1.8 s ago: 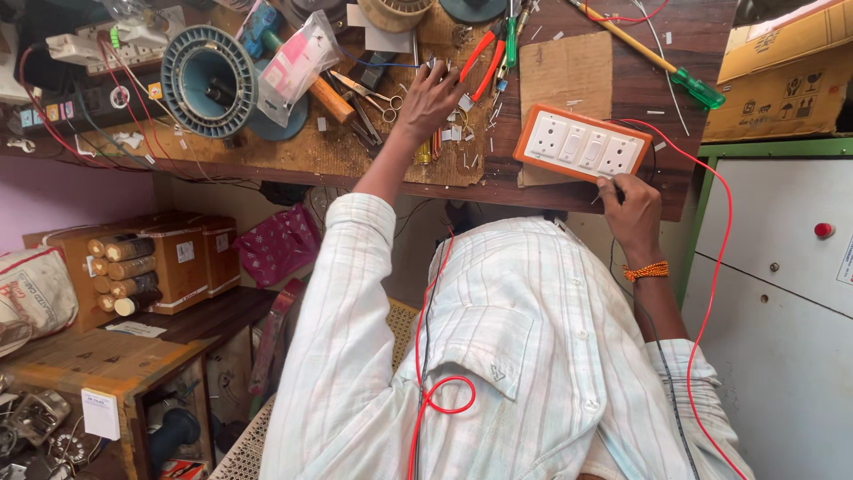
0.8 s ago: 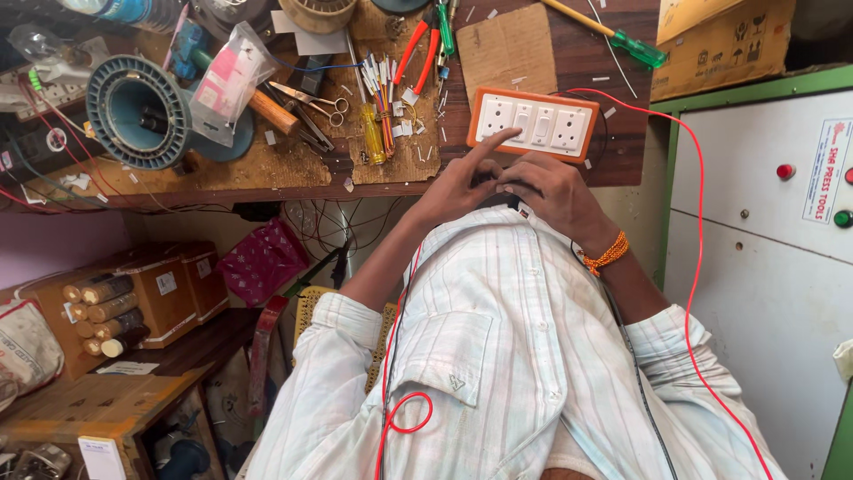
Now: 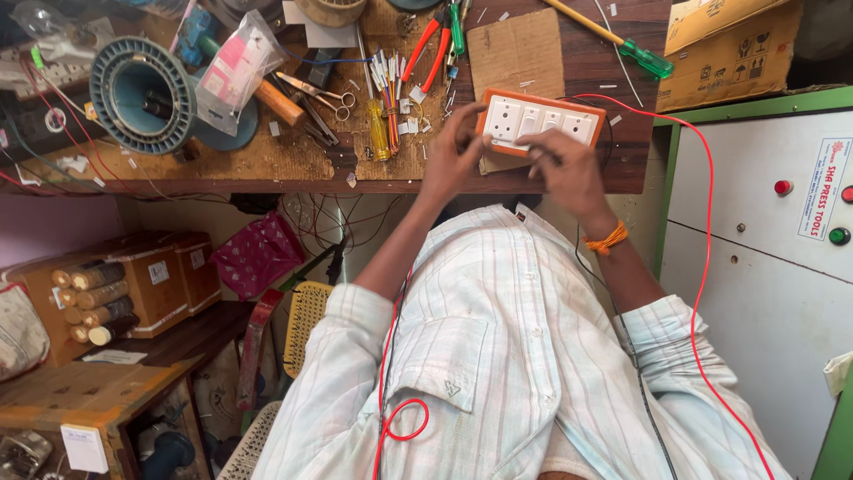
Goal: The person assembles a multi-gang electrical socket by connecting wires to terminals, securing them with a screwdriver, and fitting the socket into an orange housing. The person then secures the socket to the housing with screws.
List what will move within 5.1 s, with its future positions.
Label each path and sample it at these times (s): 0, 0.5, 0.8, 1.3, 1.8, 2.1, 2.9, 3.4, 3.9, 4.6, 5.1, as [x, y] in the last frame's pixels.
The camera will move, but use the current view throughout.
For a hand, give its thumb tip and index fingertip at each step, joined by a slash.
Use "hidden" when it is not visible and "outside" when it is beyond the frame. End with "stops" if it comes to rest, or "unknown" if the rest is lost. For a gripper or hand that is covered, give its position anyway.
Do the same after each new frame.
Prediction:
left hand: [489, 140]/[483, 105] [508, 101]/[500, 71] [475, 92]/[473, 84] [454, 161]/[454, 159] [481, 138]/[480, 136] [497, 122]/[493, 116] [520, 131]/[498, 113] [523, 132]/[500, 111] [523, 131]/[498, 112] [524, 127]/[499, 110] [510, 122]/[489, 104]
right hand: [532, 152]/[521, 134] [530, 78]/[529, 75] [545, 53]/[542, 54] [517, 94]/[509, 87] [515, 75]/[514, 70] [528, 99]/[516, 87] [529, 101]/[517, 58] [529, 102]/[519, 58] [532, 100]/[518, 71] [522, 99]/[515, 67] [526, 98]/[522, 94]

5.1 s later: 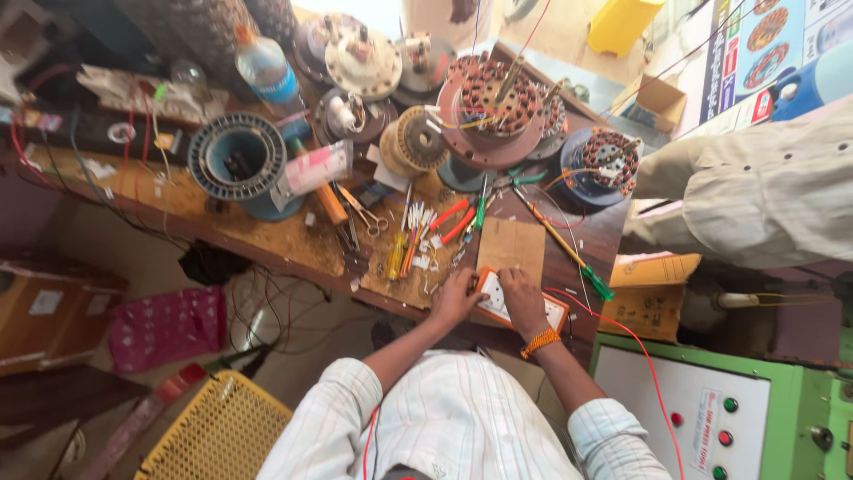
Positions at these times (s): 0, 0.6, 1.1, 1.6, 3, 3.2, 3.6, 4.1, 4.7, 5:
white socket panel in orange housing: [518, 301] [516, 299] [518, 302] [522, 308] [510, 317] [510, 317] [509, 318] [505, 320] stops
small metal screw: hidden hidden hidden hidden [489, 342] [492, 354] [533, 353] [528, 355] [542, 358] [546, 359]
left hand: [488, 295]/[476, 276] [484, 293]/[472, 273] [485, 292]/[474, 266] [492, 297]/[478, 283] [483, 340]/[481, 337] [493, 350]/[490, 344] [506, 338]/[505, 329] [517, 353]/[534, 321] [521, 349]/[532, 316] [516, 348]/[531, 313]
right hand: [506, 282]/[504, 278] [495, 279]/[498, 270] [506, 288]/[499, 263] [503, 283]/[510, 284] [493, 346]/[492, 338] [499, 355]/[500, 350] [536, 355]/[535, 352] [536, 357]/[535, 354] [549, 359]/[546, 358] [555, 357]/[550, 355]

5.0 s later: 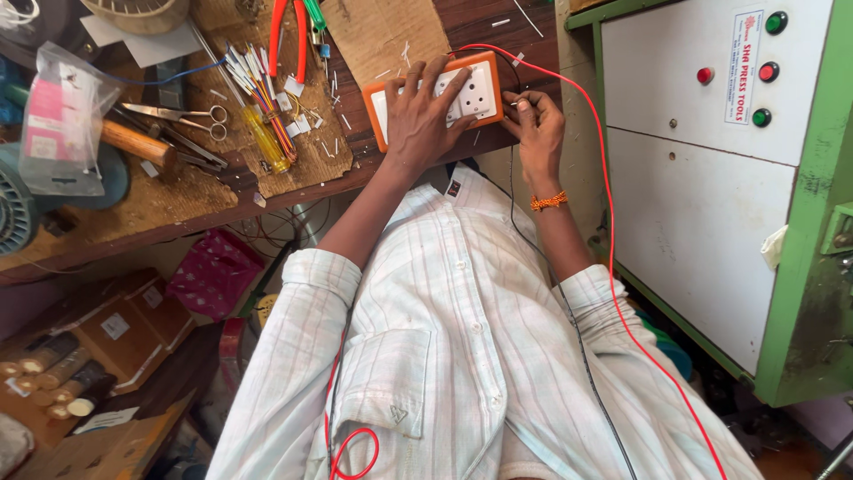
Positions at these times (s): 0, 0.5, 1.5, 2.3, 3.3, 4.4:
white socket panel in orange housing: [433, 101] [406, 97] [401, 94] [396, 89] [412, 84] [403, 64]
small metal screw: [513, 105] [486, 100] [468, 123] [459, 102] [455, 102] hidden
left hand: [471, 119]/[465, 68] [448, 114]/[438, 60] [439, 117]/[427, 54] [431, 113]/[432, 46] [446, 101]/[429, 32] [443, 84]/[430, 5]
right hand: [521, 97]/[516, 96] [494, 91]/[490, 92] [476, 121]/[475, 121] [463, 104]/[467, 98] [462, 103]/[468, 104] [446, 78]/[452, 76]

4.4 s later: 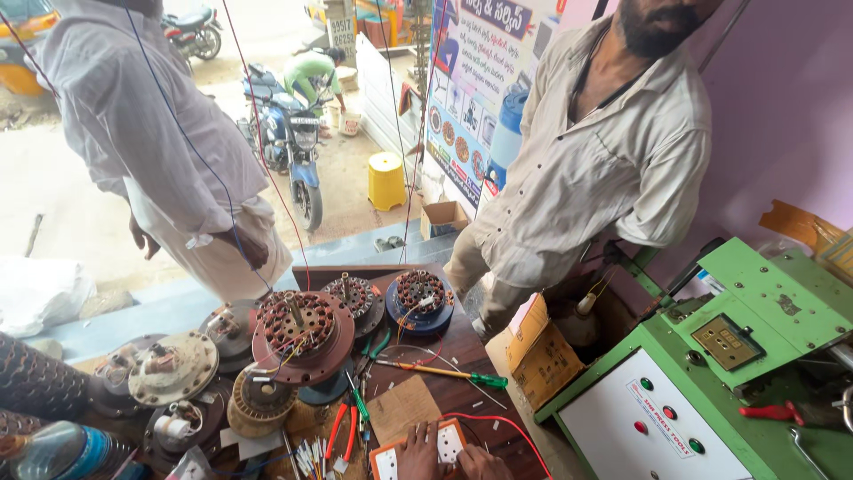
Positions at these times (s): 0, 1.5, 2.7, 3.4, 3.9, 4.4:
white socket panel in orange housing: [418, 456] [421, 478] stops
long yellow screwdriver with green handle: [446, 372] [446, 372] [550, 397] [529, 441] [521, 446] [491, 463]
left hand: [452, 468]/[434, 412] outside/[438, 435] outside stops
right hand: [453, 456]/[457, 453] [501, 454]/[515, 468] [640, 402]/[637, 389] [611, 440]/[620, 434] [579, 451]/[585, 449] outside/[504, 451]

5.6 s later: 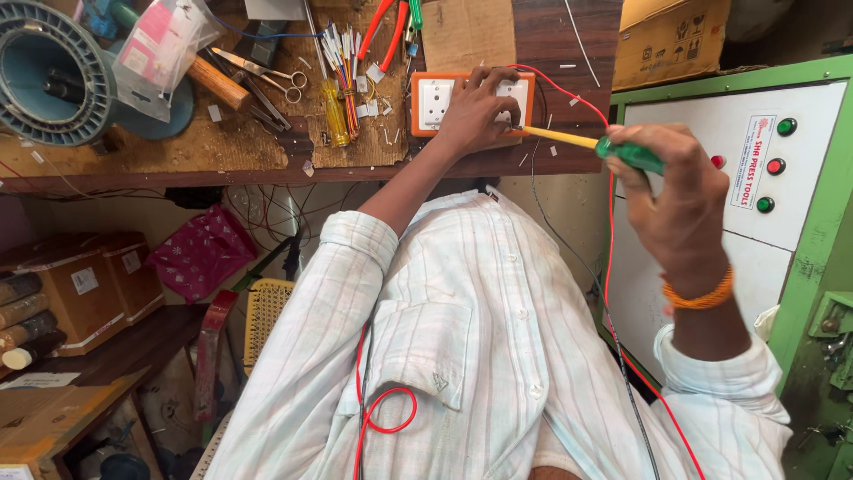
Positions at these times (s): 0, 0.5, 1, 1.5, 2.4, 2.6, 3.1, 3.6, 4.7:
long yellow screwdriver with green handle: [589, 143] [589, 139] [583, 149] [594, 146] [614, 130] [592, 140] [592, 134] [603, 125] [618, 108]
left hand: [506, 135]/[509, 126] [508, 125]/[517, 98] [506, 83]/[502, 75] [502, 72]/[506, 65] [503, 66]/[511, 65] [505, 67]/[511, 65] [505, 68]/[511, 67] [513, 79]/[524, 79] [510, 96]/[522, 92]
right hand: [618, 148]/[663, 119] [619, 145]/[658, 116] [611, 159]/[644, 133] [624, 149]/[669, 125] [632, 131]/[690, 110] [624, 139]/[671, 113] [621, 134]/[672, 103] [619, 121]/[680, 108] [626, 120]/[694, 104]

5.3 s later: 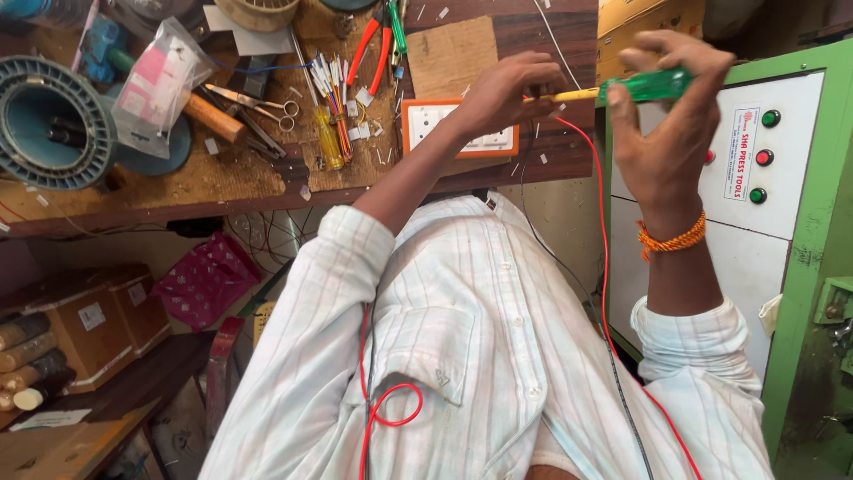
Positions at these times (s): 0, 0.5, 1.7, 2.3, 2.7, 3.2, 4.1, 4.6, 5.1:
long yellow screwdriver with green handle: [593, 93] [599, 95] [622, 70] [623, 70] [602, 82] [617, 87] [537, 84] [536, 90] [466, 106]
left hand: [555, 114]/[555, 92] [545, 105]/[560, 72] [476, 100]/[481, 90] [477, 96]/[492, 88] [485, 99]/[490, 83] [488, 95]/[489, 78] [434, 104]/[440, 95] stops
right hand: [613, 83]/[665, 63] [615, 51]/[643, 15] [632, 66]/[696, 36] [637, 54]/[690, 39] [620, 77]/[671, 45] [629, 78]/[708, 45] [566, 74]/[626, 39] [566, 80]/[625, 47] [498, 102]/[501, 81]

